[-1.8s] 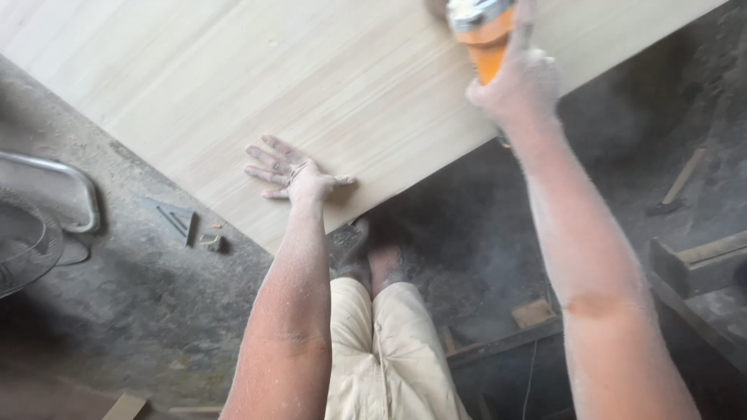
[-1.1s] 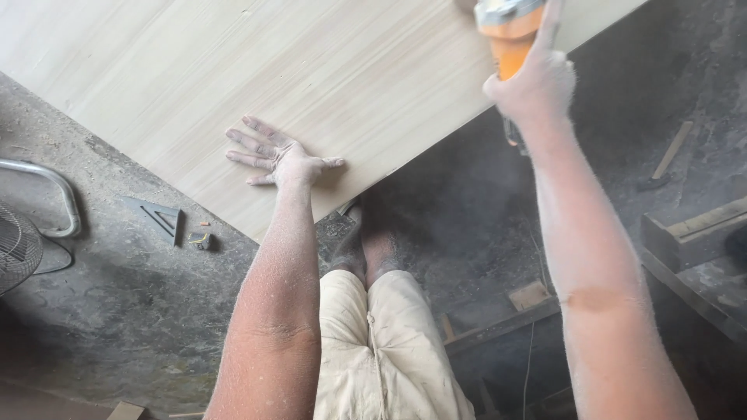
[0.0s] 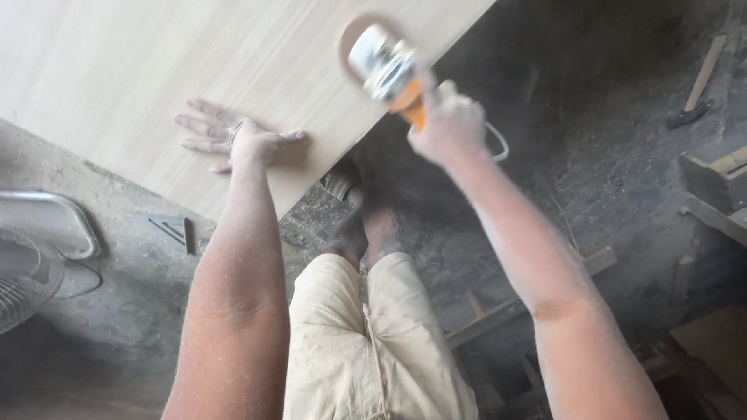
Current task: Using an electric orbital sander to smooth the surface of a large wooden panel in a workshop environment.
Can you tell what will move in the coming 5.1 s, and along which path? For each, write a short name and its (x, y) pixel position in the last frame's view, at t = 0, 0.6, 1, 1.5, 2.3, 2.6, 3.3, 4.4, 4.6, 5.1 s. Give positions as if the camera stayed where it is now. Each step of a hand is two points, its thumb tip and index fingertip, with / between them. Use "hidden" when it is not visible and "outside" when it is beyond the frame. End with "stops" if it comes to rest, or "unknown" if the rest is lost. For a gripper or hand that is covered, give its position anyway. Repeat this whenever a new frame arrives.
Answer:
orange and silver electric disc sander: (400, 90) (547, 40) outside outside outside outside outside outside outside outside
left hand: (307, 128)/(187, 107) (303, 138)/(189, 108) outside outside outside outside outside outside outside outside
right hand: (415, 123)/(420, 55) (544, 81)/outside outside outside outside outside outside outside outside outside

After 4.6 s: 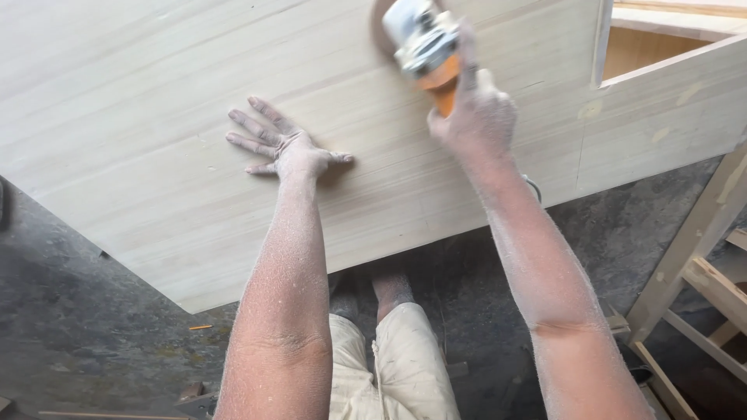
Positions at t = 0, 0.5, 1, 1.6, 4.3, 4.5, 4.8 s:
orange and silver electric disc sander: (435, 68) (447, 49) (410, 74) (426, 62) (441, 219) (447, 226) (455, 225)
right hand: (442, 103)/(469, 30) (439, 95)/(496, 27) (426, 116)/(435, 37) (420, 105)/(464, 51) (446, 233)/(473, 207) (444, 241)/(471, 218) (448, 246)/(484, 223)

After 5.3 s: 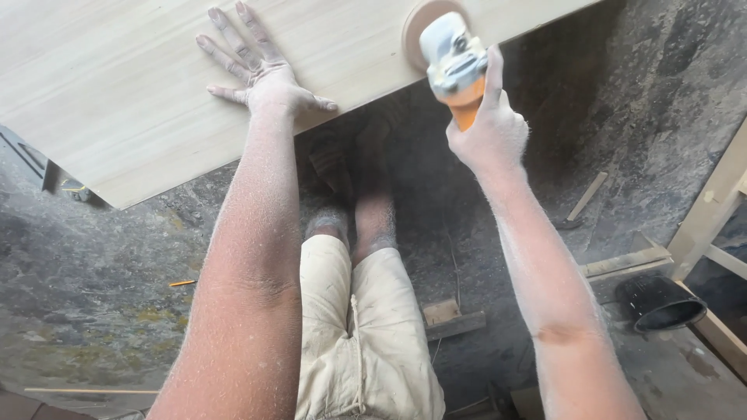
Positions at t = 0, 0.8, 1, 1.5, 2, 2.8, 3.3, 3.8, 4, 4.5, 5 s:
orange and silver electric disc sander: (461, 86) (451, 55) (474, 44) (474, 78) outside (449, 45) (420, 9) outside outside outside outside
left hand: (343, 107)/(238, 12) (344, 106)/(243, 12) (345, 108)/(245, 13) (348, 106)/(246, 13) (344, 108)/(246, 13) (346, 110)/(246, 14) (344, 108)/(245, 16) (345, 108)/(252, 19) (345, 108)/(253, 21) outside outside
right hand: (459, 117)/(501, 52) (451, 92)/(490, 19) (467, 84)/(515, 8) (462, 108)/(512, 40) (468, 28)/outside (454, 80)/outside (434, 50)/outside outside outside outside outside

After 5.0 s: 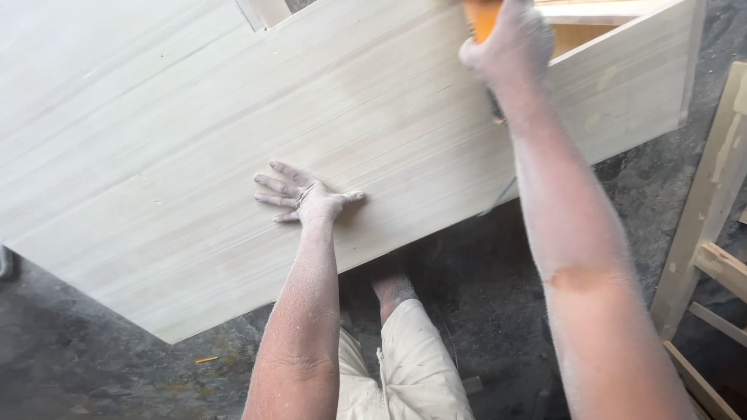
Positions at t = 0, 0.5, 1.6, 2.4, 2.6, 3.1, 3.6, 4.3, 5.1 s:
orange and silver electric disc sander: (483, 12) (406, 83) (434, 110) (482, 69) (399, 96) (487, 123) (477, 158) (413, 152) (462, 193)
left hand: (367, 189)/(270, 168) (364, 197)/(271, 168) (364, 195)/(271, 168) (367, 191)/(271, 169) (367, 189)/(270, 167) (363, 189)/(267, 166) (362, 190)/(266, 164) (353, 195)/(262, 163) (359, 182)/(266, 172)
right hand: (469, 45)/(502, 4) (421, 122)/(430, 75) (436, 151)/(467, 93) (475, 90)/(500, 72) (411, 137)/(432, 73) (477, 159)/(517, 112) (473, 189)/(507, 142) (431, 183)/(439, 155) (462, 222)/(493, 179)

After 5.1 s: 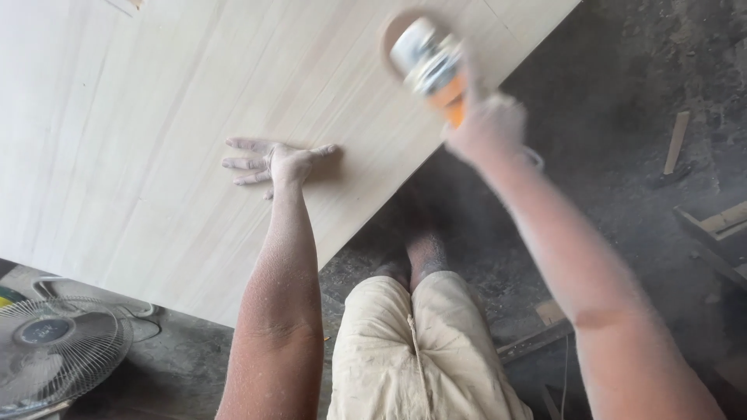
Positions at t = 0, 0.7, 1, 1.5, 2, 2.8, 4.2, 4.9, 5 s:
orange and silver electric disc sander: (441, 84) (419, 144) (512, 78) (505, 129) outside outside outside outside outside
left hand: (325, 124)/(230, 150) (383, 214)/(304, 194) (382, 197)/(306, 191) (380, 200)/(304, 194) (439, 98)/(340, 108) (479, 81)/(368, 93) (475, 84)/(364, 96) (479, 75)/(367, 91) (478, 78)/(367, 92)
right hand: (458, 121)/(468, 47) (445, 167)/(434, 122) (508, 119)/(547, 55) (520, 150)/(527, 96) (660, 16)/outside outside outside outside outside

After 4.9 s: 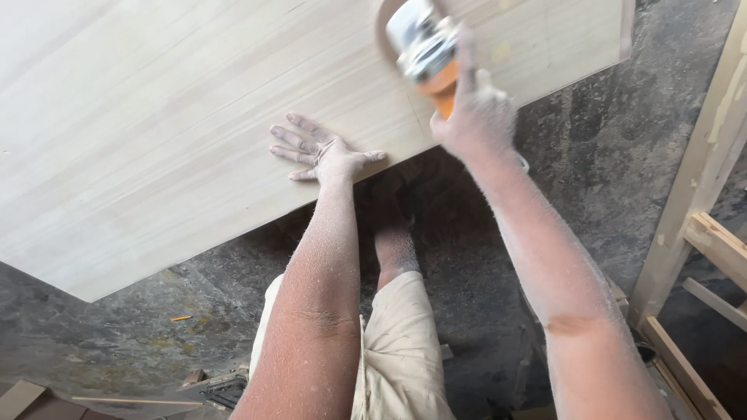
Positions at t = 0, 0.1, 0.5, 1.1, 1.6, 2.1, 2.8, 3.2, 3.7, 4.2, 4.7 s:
orange and silver electric disc sander: (434, 72) (425, 83) (447, 61) (466, 52) (476, 31) (541, 33) (533, 39) (569, 43) (504, 53) (487, 84) (575, 70)
left hand: (390, 150)/(287, 121) (389, 151)/(288, 122) (391, 150)/(290, 118) (391, 149)/(289, 115) (387, 148)/(284, 120) (385, 152)/(286, 123) (381, 156)/(293, 135) (380, 156)/(289, 135) (383, 154)/(288, 125) (381, 153)/(285, 125) (381, 153)/(303, 139)
right hand: (450, 105)/(473, 26) (449, 113)/(454, 40) (450, 101)/(483, 32) (462, 94)/(503, 40) (481, 72)/(518, 15) (532, 81)/(587, 13) (519, 88)/(567, 45) (559, 68)/(595, 31) (506, 99)/(541, 35) (491, 123)/(531, 49) (565, 87)/(591, 70)

